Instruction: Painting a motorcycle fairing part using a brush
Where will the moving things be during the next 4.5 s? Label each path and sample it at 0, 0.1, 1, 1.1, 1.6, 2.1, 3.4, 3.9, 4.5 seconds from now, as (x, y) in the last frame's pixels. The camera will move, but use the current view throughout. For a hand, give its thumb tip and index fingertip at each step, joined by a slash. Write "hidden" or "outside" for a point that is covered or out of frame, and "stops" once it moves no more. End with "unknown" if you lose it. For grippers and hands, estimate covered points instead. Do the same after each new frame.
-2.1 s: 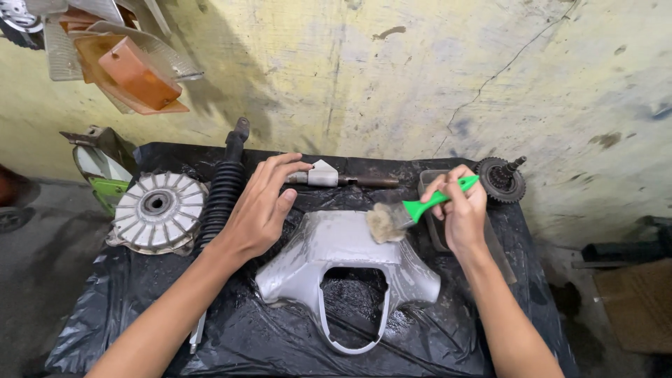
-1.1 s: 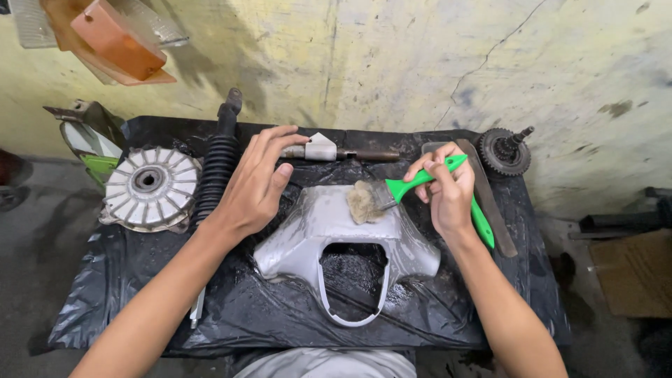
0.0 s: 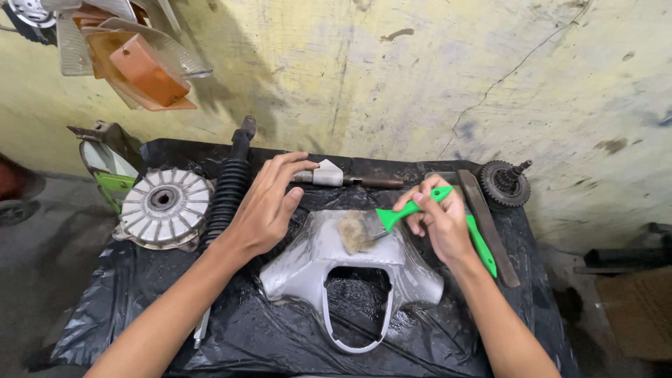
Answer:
green-handled paintbrush: (390, 218) (410, 218) (387, 216) (406, 214) (410, 215) (408, 214) (400, 218) (415, 214) (400, 215)
right hand: (414, 193)/(424, 196) (434, 188)/(445, 190) (412, 192)/(420, 194) (429, 186)/(439, 188) (436, 185)/(445, 188) (437, 184)/(445, 189) (428, 190)/(438, 193) (439, 185)/(451, 187) (423, 190)/(436, 190)

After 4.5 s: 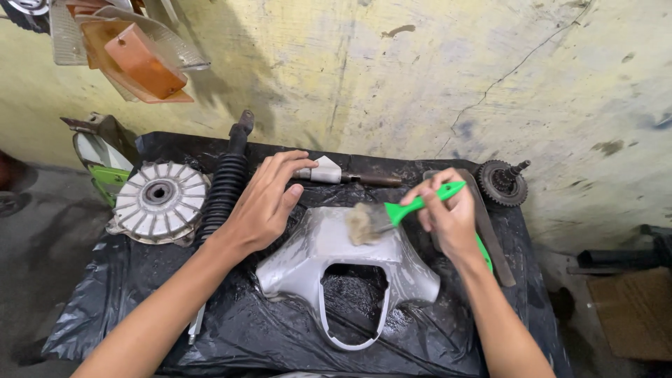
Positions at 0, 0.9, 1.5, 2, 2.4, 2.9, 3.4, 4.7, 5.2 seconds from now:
green-handled paintbrush: (398, 212) (376, 217) (382, 209) (361, 232) (404, 221) (417, 223) (403, 229) (407, 212) (371, 218)
right hand: (422, 188)/(435, 188) (402, 202)/(412, 195) (411, 195)/(423, 191) (386, 215)/(395, 207) (431, 196)/(441, 190) (442, 196)/(452, 190) (425, 201)/(436, 198) (432, 188)/(445, 185) (393, 208)/(408, 199)

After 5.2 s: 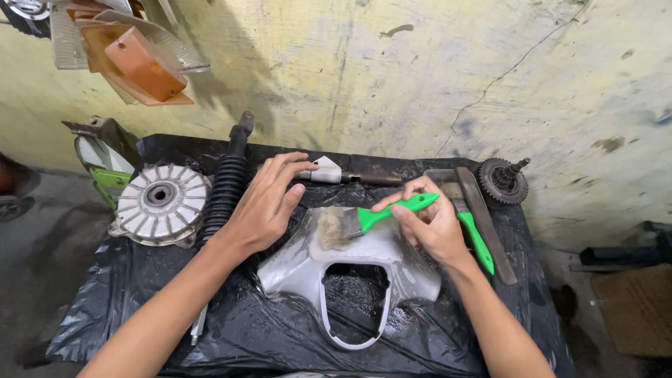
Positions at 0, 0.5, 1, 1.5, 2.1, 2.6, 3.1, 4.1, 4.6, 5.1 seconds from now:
green-handled paintbrush: (371, 217) (367, 215) (387, 210) (411, 212) (382, 216) (413, 217) (413, 209) (421, 214) (409, 219) (399, 217)
left hand: (301, 182)/(317, 169) (301, 183)/(317, 170) (301, 184)/(317, 170) (322, 208)/(310, 204) (327, 227)/(326, 161) (321, 214)/(319, 202) stops
right hand: (393, 207)/(408, 198) (389, 207)/(403, 198) (411, 194)/(424, 188) (433, 186)/(445, 181) (407, 197)/(419, 191) (434, 187)/(445, 182) (436, 182)/(446, 179) (443, 185)/(454, 185) (432, 190)/(443, 188) (421, 192)/(432, 190)

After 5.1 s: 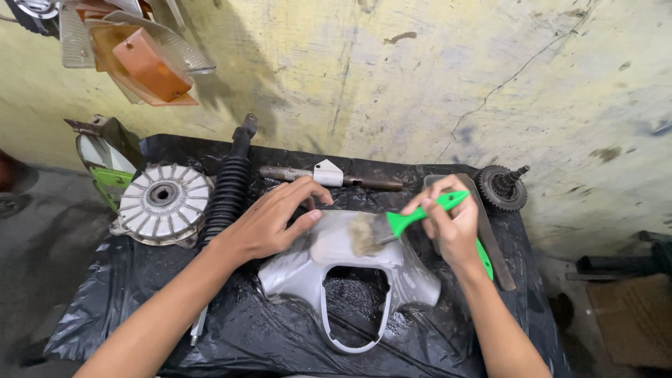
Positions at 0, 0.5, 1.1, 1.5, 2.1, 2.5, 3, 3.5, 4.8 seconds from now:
green-handled paintbrush: (400, 222) (393, 220) (418, 223) (379, 218) (383, 213) (351, 222) (353, 241) (366, 228) (443, 230)
left hand: (321, 213)/(327, 204) (321, 213)/(327, 205) (321, 213)/(325, 203) (322, 212)/(327, 204) (314, 201)/(321, 192) (310, 190)/(317, 185) stops
right hand: (423, 197)/(433, 196) (416, 198)/(426, 198) (440, 195)/(454, 198) (400, 203)/(414, 205) (402, 201)/(417, 204) (360, 225)/(376, 227) (372, 238)/(385, 239) (389, 216)/(401, 214) (460, 197)/(475, 197)

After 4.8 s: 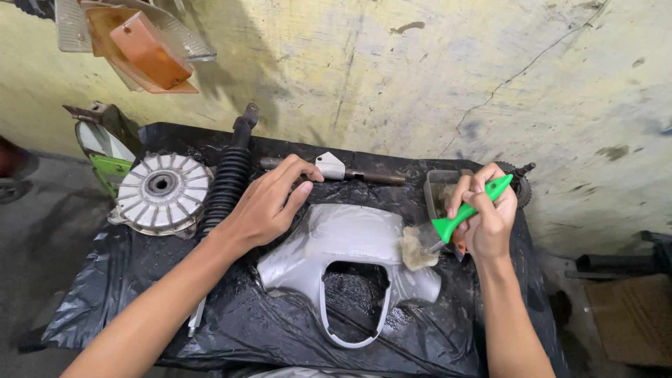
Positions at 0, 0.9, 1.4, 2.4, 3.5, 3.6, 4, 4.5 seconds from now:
green-handled paintbrush: (446, 227) (480, 265) (482, 277) (356, 200) (394, 214) (426, 212) (363, 216) (433, 211)
right hand: (464, 194)/(480, 194) (518, 250)/(534, 258) (514, 262)/(530, 268) (378, 184)/(389, 183) (417, 188)/(429, 190) (450, 182)/(462, 183) (382, 202)/(396, 202) (457, 182)/(471, 182)

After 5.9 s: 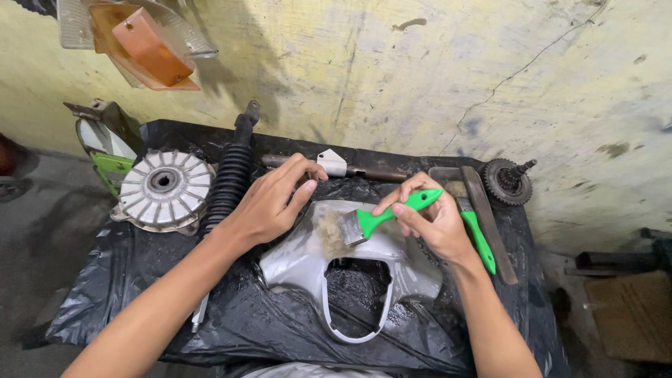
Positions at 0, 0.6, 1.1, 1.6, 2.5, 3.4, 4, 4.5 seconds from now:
green-handled paintbrush: (371, 220) (399, 216) (433, 216) (365, 218) (391, 203) (432, 198) (405, 199) (448, 207)
right hand: (392, 206)/(405, 201) (418, 189)/(431, 184) (450, 183)/(464, 181) (385, 205)/(398, 199) (412, 188)/(425, 187) (455, 177)/(470, 175) (425, 182)/(441, 181) (467, 177)/(481, 179)

